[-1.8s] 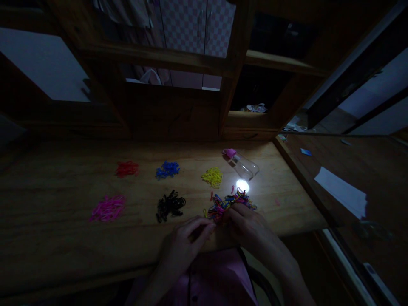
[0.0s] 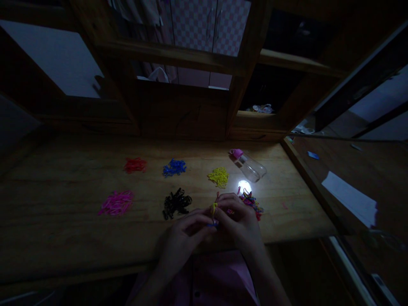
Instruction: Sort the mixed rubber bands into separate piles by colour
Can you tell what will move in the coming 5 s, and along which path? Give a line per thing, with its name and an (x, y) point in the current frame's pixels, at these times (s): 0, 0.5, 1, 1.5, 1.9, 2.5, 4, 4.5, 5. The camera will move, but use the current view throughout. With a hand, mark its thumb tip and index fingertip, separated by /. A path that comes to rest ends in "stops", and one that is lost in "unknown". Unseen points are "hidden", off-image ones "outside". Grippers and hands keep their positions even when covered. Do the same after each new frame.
yellow rubber band: (214, 209) (212, 213) (218, 211) (236, 180) (225, 173) hidden hidden hidden hidden
blue rubber band: (212, 225) (208, 226) (204, 227) (208, 227) (209, 224) (211, 225) hidden hidden hidden
left hand: (214, 228)/(214, 228) (212, 224)/(204, 229) (213, 227)/(204, 232) (217, 226)/(207, 231) (218, 225)/(210, 229) (216, 224)/(210, 227) unknown
right hand: (216, 209)/(214, 211) (214, 214)/(212, 216) (217, 212)/(216, 217) (238, 182)/(235, 180) (231, 176)/(225, 173) (254, 186)/(249, 181) (263, 190)/(259, 188) (264, 189)/(258, 189) (244, 207)/(237, 195)

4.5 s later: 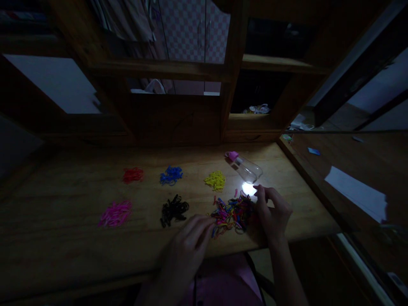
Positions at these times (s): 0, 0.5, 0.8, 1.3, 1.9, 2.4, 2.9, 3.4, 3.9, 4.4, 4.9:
right hand: (260, 190)/(255, 190) (242, 209)/(233, 198) (238, 206)/(232, 203) (251, 219)/(250, 196) (245, 208)/(245, 204) (246, 213)/(239, 203) (239, 211)/(235, 206) (258, 203)/(256, 197) (253, 206)/(246, 200) (243, 207)/(235, 204) (243, 206)/(241, 206)

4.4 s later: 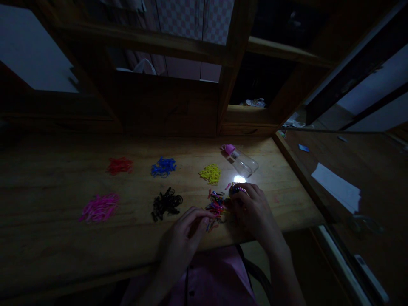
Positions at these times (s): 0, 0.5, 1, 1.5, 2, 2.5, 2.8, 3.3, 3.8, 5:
pink rubber band: hidden hidden hidden hidden hidden hidden hidden (211, 220) (211, 219) (204, 226)
left hand: (208, 219)/(214, 219) (208, 219)/(213, 220) (208, 219)/(213, 219) (208, 219)/(213, 219) (208, 218)/(214, 219) (208, 219)/(214, 219) (208, 218)/(214, 219) (208, 218)/(214, 220) (207, 217)/(215, 216) (201, 221)/(201, 220)
right hand: (238, 201)/(230, 198) (239, 200)/(236, 201) (219, 203)/(215, 203) (223, 204)/(222, 206) (220, 199)/(215, 201) (221, 200)/(220, 202) (218, 197)/(216, 198) (211, 198)/(209, 196) (211, 196)/(209, 196) (217, 203)/(216, 197)

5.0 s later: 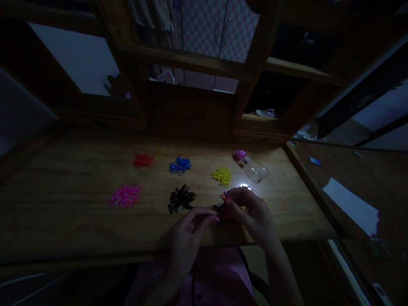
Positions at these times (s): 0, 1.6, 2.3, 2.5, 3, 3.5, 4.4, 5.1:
red rubber band: hidden hidden hidden hidden hidden hidden (232, 202) (243, 198)
right hand: (230, 201)/(228, 196) (245, 180)/(243, 180) (268, 208)/(264, 205) (273, 212)/(269, 209) (277, 215)/(272, 211) (274, 215)/(270, 211) (240, 208)/(236, 203) (248, 204)/(246, 200)

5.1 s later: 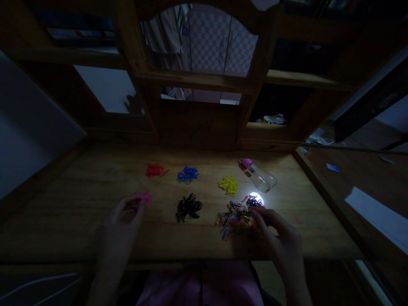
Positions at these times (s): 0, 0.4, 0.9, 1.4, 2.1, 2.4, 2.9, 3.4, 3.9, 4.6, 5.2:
red rubber band: (249, 209) (241, 205) (238, 202) (157, 169) hidden hidden hidden hidden hidden hidden hidden
blue rubber band: hidden hidden hidden hidden hidden hidden hidden hidden (249, 204) (227, 216) (224, 215)
right hand: (255, 216)/(252, 211) (248, 212)/(243, 207) (243, 204)/(239, 204) (161, 171)/(161, 170) (181, 158)/(182, 163) (251, 187)/(245, 189) (274, 212)/(269, 211) (251, 207)/(250, 204) (256, 204)/(254, 202) (225, 216)/(224, 212) (229, 218)/(229, 213)

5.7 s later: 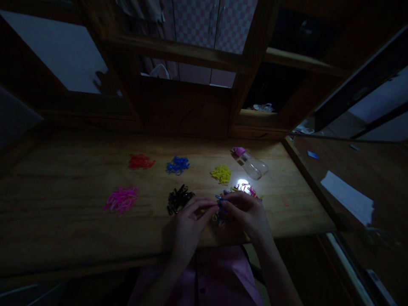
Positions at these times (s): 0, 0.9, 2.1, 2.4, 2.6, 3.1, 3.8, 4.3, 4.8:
blue rubber band: (219, 201) (223, 209) (200, 164) (177, 160) hidden hidden hidden hidden hidden
black rubber band: hidden hidden hidden hidden hidden hidden (220, 206) (210, 204) (182, 194)
left hand: (218, 207)/(217, 207) (219, 214)/(220, 212) (220, 213)/(221, 212) (221, 212)/(221, 211) (221, 213)/(221, 211) (221, 211)/(220, 211) (221, 211)/(218, 208) (206, 207)/(203, 203) (179, 197)/(181, 192)
right hand: (224, 202)/(224, 200) (225, 209)/(226, 207) (200, 165)/(202, 163) (182, 161)/(179, 158) (185, 159)/(183, 155) (189, 156)/(190, 151) (247, 134)/(243, 133) (263, 150)/(258, 146) (265, 148)/(261, 145)

